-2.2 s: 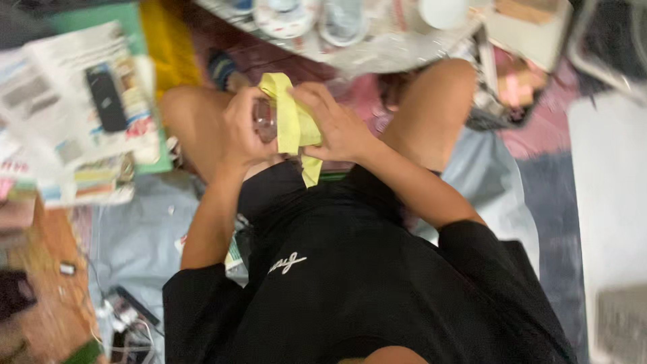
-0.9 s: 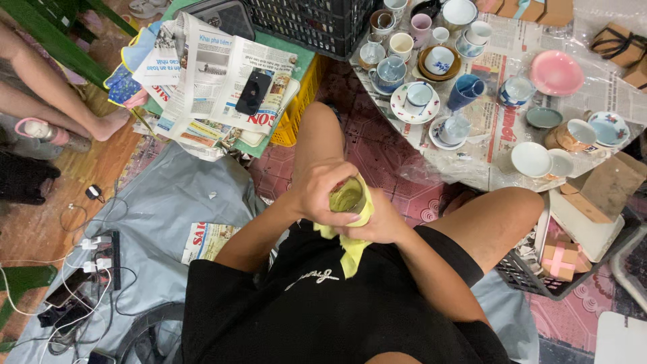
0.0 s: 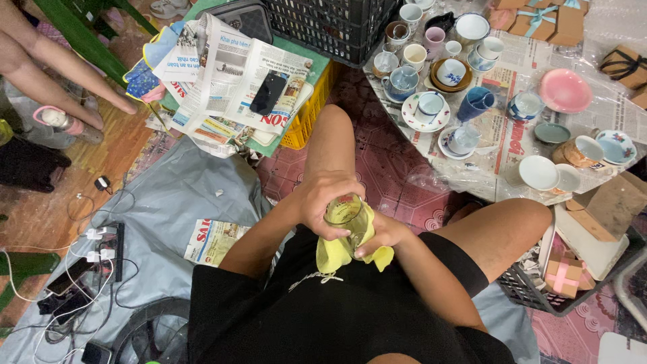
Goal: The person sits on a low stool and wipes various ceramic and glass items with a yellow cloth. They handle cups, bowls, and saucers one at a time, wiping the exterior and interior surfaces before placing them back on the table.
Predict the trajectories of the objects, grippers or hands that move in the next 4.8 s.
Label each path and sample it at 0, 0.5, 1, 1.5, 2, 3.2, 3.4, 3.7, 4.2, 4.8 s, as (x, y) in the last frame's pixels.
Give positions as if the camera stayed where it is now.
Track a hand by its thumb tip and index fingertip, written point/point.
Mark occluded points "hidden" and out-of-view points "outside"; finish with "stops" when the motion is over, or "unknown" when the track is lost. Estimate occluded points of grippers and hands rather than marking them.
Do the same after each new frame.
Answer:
yellow cloth: (349, 241) (347, 241) (348, 212) (369, 198) (365, 200) (363, 202) (364, 202) (363, 205) (362, 211) (375, 206)
tall clear glass with red logo: (346, 215) (343, 215) (339, 191) (347, 185) (339, 187) (340, 205) (342, 205) (342, 204) (343, 206) (363, 196)
left hand: (348, 232)/(359, 197) (345, 232)/(356, 196) (352, 205)/(348, 173) (345, 177)/(332, 157) (345, 192)/(330, 168) (351, 220)/(341, 178) (351, 220)/(343, 179) (354, 219)/(345, 177) (357, 220)/(350, 179) (354, 207)/(363, 167)
right hand: (359, 255)/(336, 223) (356, 254)/(331, 220) (341, 235)/(335, 204) (344, 208)/(372, 186) (352, 219)/(370, 182) (377, 189)/(348, 187) (378, 189)/(349, 187) (377, 190)/(349, 187) (377, 193)/(349, 188) (391, 202)/(373, 187)

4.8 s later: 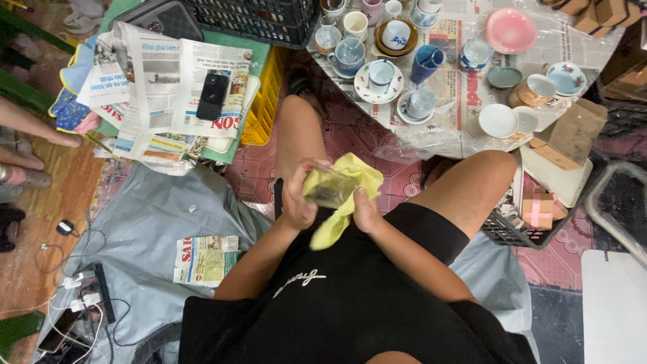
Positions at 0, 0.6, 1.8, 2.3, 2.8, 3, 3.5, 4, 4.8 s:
yellow cloth: (346, 192) (337, 210) (338, 218) (330, 215) (346, 205) (346, 207) (348, 213) (361, 210) (350, 215)
tall clear glass with red logo: (329, 187) hidden hidden (317, 202) (323, 201) (320, 208) (332, 199) stops
left hand: (318, 205)/(320, 160) (355, 204)/(358, 176) (315, 209)/(332, 200) (311, 186)/(330, 198) (332, 212)/(338, 183) (332, 217)/(333, 182) (301, 196)/(324, 190) (321, 216)/(323, 179) (326, 225)/(322, 189)
right hand: (359, 185)/(340, 173) (352, 212)/(335, 166) (347, 237)/(356, 205) (342, 227)/(346, 219) (358, 206)/(355, 206) (360, 208)/(356, 208) (357, 217)/(349, 209) (362, 212)/(354, 206) (363, 223)/(353, 207)

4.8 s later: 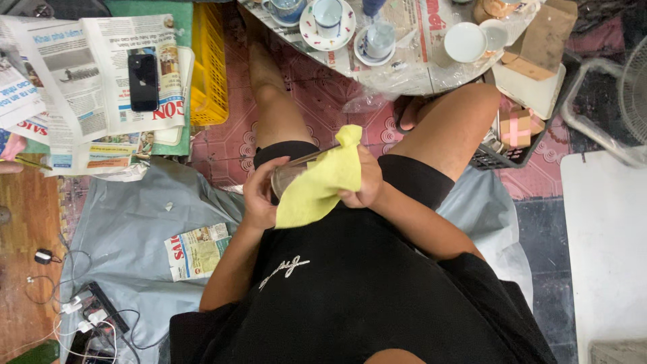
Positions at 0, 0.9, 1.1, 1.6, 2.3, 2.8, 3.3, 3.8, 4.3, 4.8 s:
yellow cloth: (321, 182) (355, 159) (391, 165) (481, 202) (457, 187) (425, 179) (424, 160) (412, 151) (439, 129) (412, 71)
tall clear glass with red logo: (301, 172) (360, 169) (367, 186) (447, 200) (441, 190) (421, 185) (432, 173) (444, 165) (428, 116) (416, 17)
left hand: (300, 198)/(286, 160) (331, 191)/(349, 165) (351, 167)/(380, 201) (420, 192)/(432, 196) (407, 179)/(420, 185) (386, 168)/(406, 170) (400, 192)/(409, 161) (400, 175)/(414, 149) (446, 127)/(461, 79) outside
right hand: (336, 188)/(323, 172) (352, 189)/(358, 148) (391, 199)/(392, 152) (463, 222)/(491, 184) (444, 205)/(473, 177) (413, 195)/(443, 171) (421, 176)/(440, 164) (404, 168)/(424, 153) (404, 141)/(431, 105) (456, 27)/(429, 30)

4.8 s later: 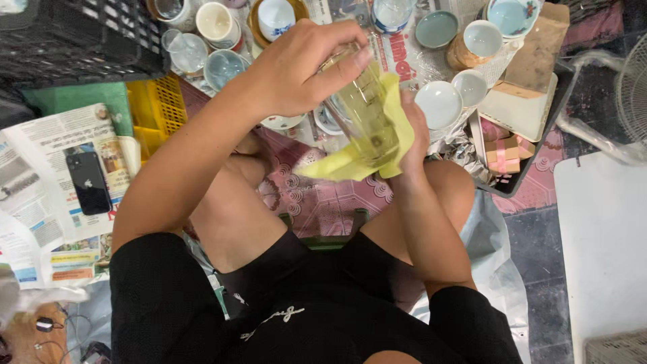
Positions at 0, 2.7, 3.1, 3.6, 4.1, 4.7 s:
yellow cloth: (372, 142) (413, 88) (357, 193) (335, 231) (325, 224) (331, 231)
short clear glass: hidden (350, 49) (318, 217) (292, 268) (292, 260) (253, 243)
left hand: (362, 64)/(360, 51) (326, 23)/outside (310, 214)/(336, 177) (296, 280)/(312, 231) (291, 266)/(308, 220) (234, 250)/(263, 196)
right hand: (414, 94)/(386, 92) (447, 85)/(444, 75) (375, 175)/(384, 174) (344, 221)/(343, 213) (383, 198)/(388, 181) (389, 201)/(383, 197)

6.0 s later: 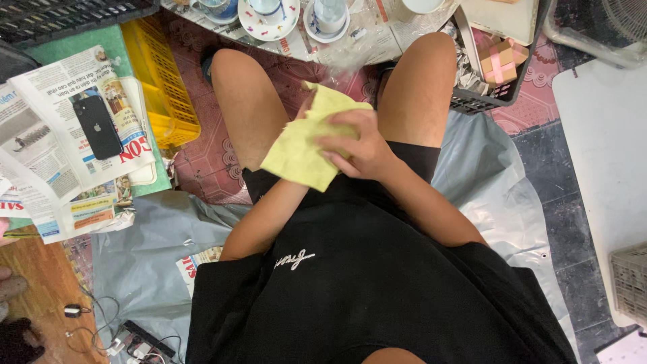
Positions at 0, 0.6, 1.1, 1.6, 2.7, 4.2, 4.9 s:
yellow cloth: (311, 136) (325, 122) (328, 117) (344, 119) (368, 96) (344, 113) (355, 112)
short clear glass: hidden hidden hidden hidden (340, 96) hidden (335, 110)
left hand: (331, 116)/(337, 96) (335, 123)/(338, 100) (317, 110)/(327, 101) (329, 113)/(329, 105) (342, 101)/(341, 71) (313, 102)/(322, 86) (340, 113)/(332, 84)
right hand: (323, 154)/(317, 141) (337, 124)/(347, 95) (334, 126)/(335, 98) (350, 116)/(354, 93) (375, 97)/(395, 62) (344, 124)/(363, 90) (365, 102)/(370, 75)

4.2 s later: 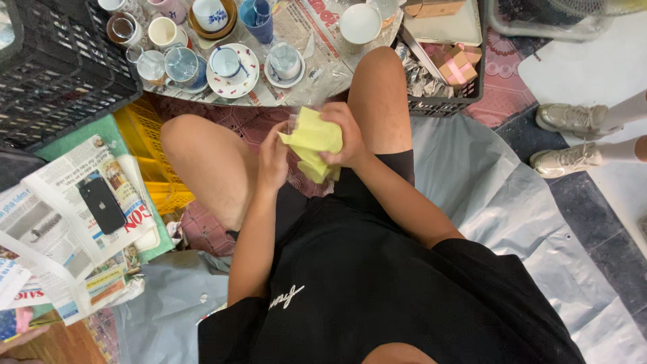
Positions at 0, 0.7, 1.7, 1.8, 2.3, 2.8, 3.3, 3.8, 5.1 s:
yellow cloth: (314, 141) (324, 138) (315, 148) (310, 152) (302, 157) (302, 153) (312, 167) (338, 176) (340, 134)
short clear glass: hidden (306, 140) (293, 151) (288, 155) (283, 157) (289, 150) (294, 154) (310, 160) (298, 43)
left hand: (286, 138)/(292, 124) (311, 141)/(298, 119) (307, 156)/(291, 125) (307, 160)/(289, 129) (298, 157)/(280, 145) (307, 151)/(283, 143) (308, 165)/(290, 139) (305, 168)/(309, 123) (298, 62)/(304, 27)
right hand: (317, 150)/(325, 116) (330, 126)/(329, 103) (318, 146)/(316, 119) (314, 142)/(309, 124) (299, 175)/(289, 134) (295, 161)/(289, 130) (303, 179)/(298, 143) (333, 163)/(310, 159) (384, 115)/(350, 110)

